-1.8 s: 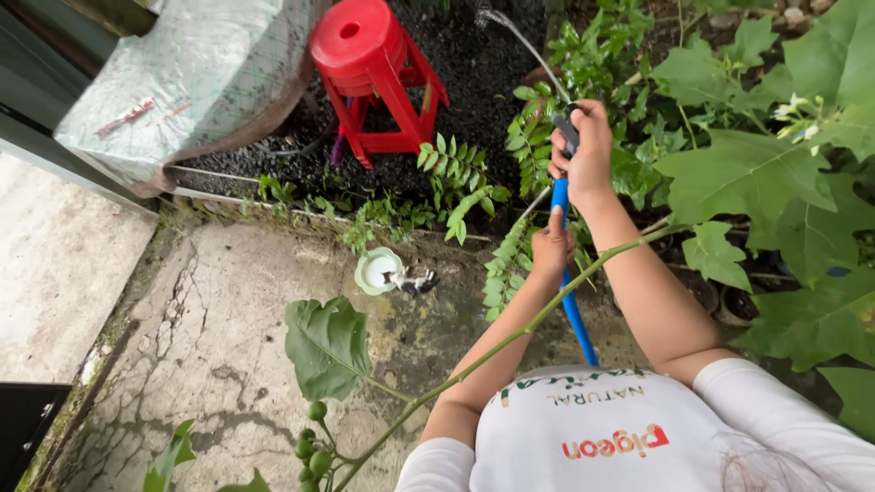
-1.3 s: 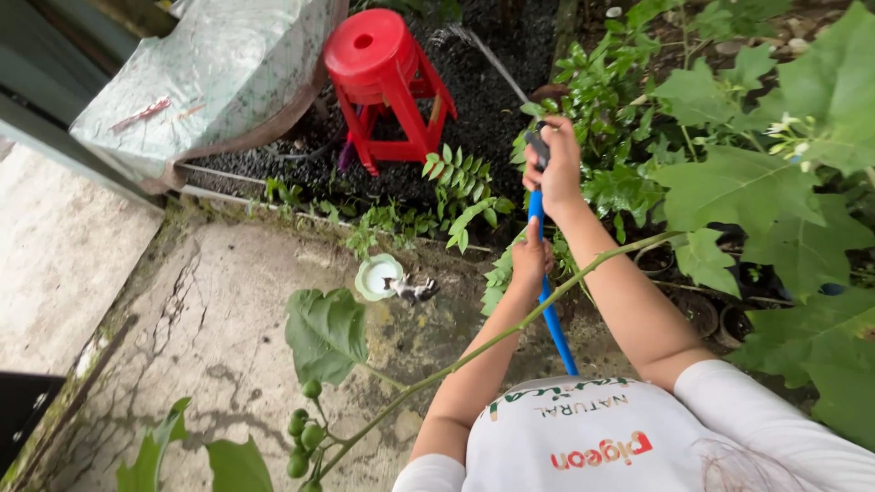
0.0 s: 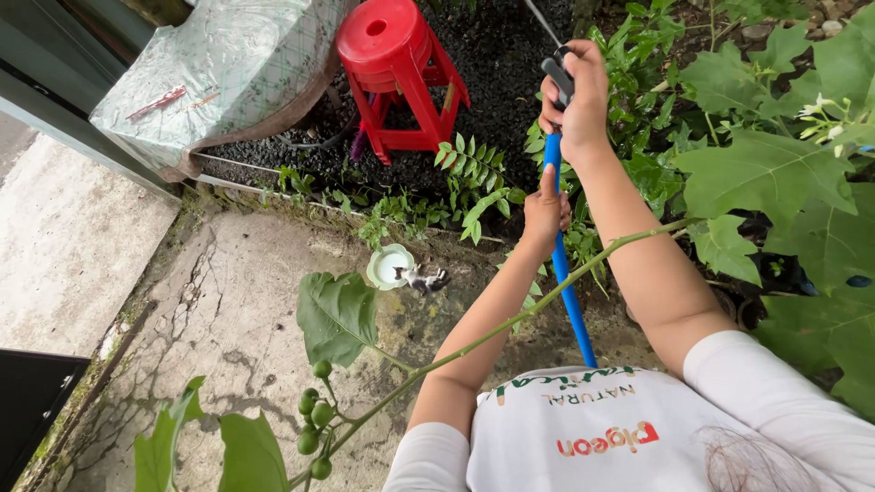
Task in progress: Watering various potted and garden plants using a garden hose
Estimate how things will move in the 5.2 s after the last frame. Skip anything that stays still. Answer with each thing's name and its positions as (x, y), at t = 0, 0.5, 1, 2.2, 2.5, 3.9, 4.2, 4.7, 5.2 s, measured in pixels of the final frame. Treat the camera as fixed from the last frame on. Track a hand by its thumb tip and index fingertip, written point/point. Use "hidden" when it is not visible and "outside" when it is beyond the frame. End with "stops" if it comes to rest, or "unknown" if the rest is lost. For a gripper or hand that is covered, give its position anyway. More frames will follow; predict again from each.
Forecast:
blue garden hose with spray nozzle: (552, 150) (557, 158) (572, 166) (576, 185) (577, 184) (618, 195) (632, 195) (623, 178) (628, 155)
left hand: (552, 167)/(551, 207) (554, 175)/(556, 213) (571, 181)/(566, 218) (574, 202)/(571, 237) (576, 201)/(574, 237) (608, 212)/(602, 247) (624, 209)/(600, 245) (616, 194)/(597, 229) (620, 171)/(601, 210)
right hand: (564, 61)/(560, 61) (571, 73)/(566, 77) (595, 79)/(589, 83) (594, 108)/(589, 110) (595, 109)/(590, 112) (677, 122)/(670, 123) (702, 127)/(690, 123) (686, 106)/(673, 101) (689, 73)/(680, 72)

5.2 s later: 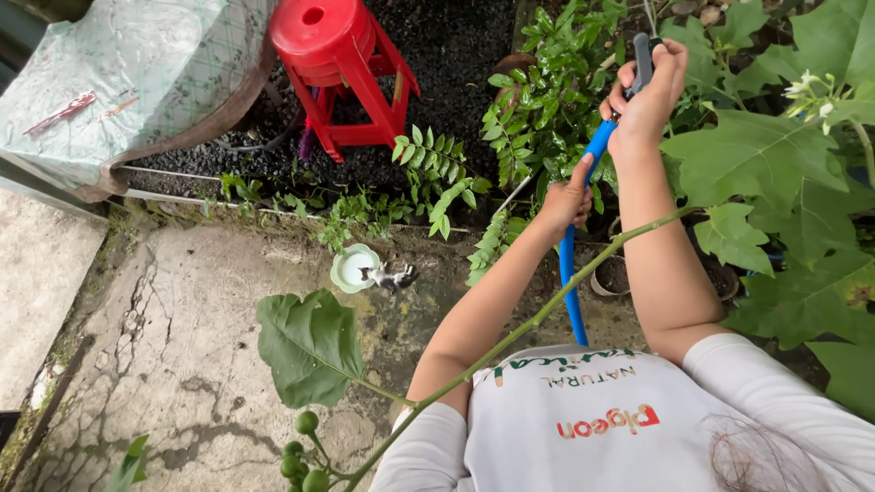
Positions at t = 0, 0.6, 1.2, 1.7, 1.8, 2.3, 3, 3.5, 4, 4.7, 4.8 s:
blue garden hose with spray nozzle: (600, 139) (599, 168) (584, 265) (586, 320) (592, 328) (611, 433) outside outside outside outside outside
left hand: (592, 157)/(576, 198) (589, 184)/(581, 223) (580, 281)/(575, 315) (587, 335)/(584, 379) (587, 342)/(581, 384) (610, 437)/(615, 490) outside outside outside outside outside
right hand: (657, 52)/(648, 52) (645, 92)/(635, 88) (620, 203)/(617, 208) (606, 257)/(602, 259) (622, 270)/(621, 272) (616, 364)/(614, 359) (634, 473)/(629, 463) (662, 487)/(658, 480) outside outside outside

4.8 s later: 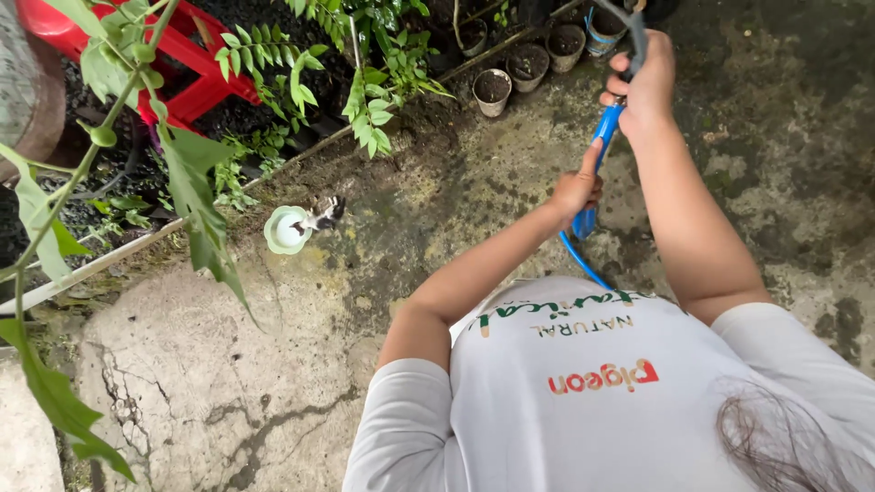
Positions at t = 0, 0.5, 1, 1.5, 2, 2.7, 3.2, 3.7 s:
blue garden hose with spray nozzle: (607, 124) (619, 171) (667, 162) (702, 239) (641, 354) (484, 340) (478, 346) (538, 387)
left hand: (602, 140)/(584, 181) (613, 183)/(601, 226) (643, 170)/(626, 211) (673, 259)/(646, 280) (622, 358)/(597, 371) (496, 334)/(499, 358) (478, 340)/(482, 366) (526, 374)/(523, 408)
right hand: (643, 39)/(633, 42) (645, 100)/(636, 110) (775, 103)/(739, 106) (819, 191)/(769, 203) (741, 320)/(712, 321) (514, 293)/(486, 297) (548, 354)/(502, 344) (630, 387)/(609, 376)

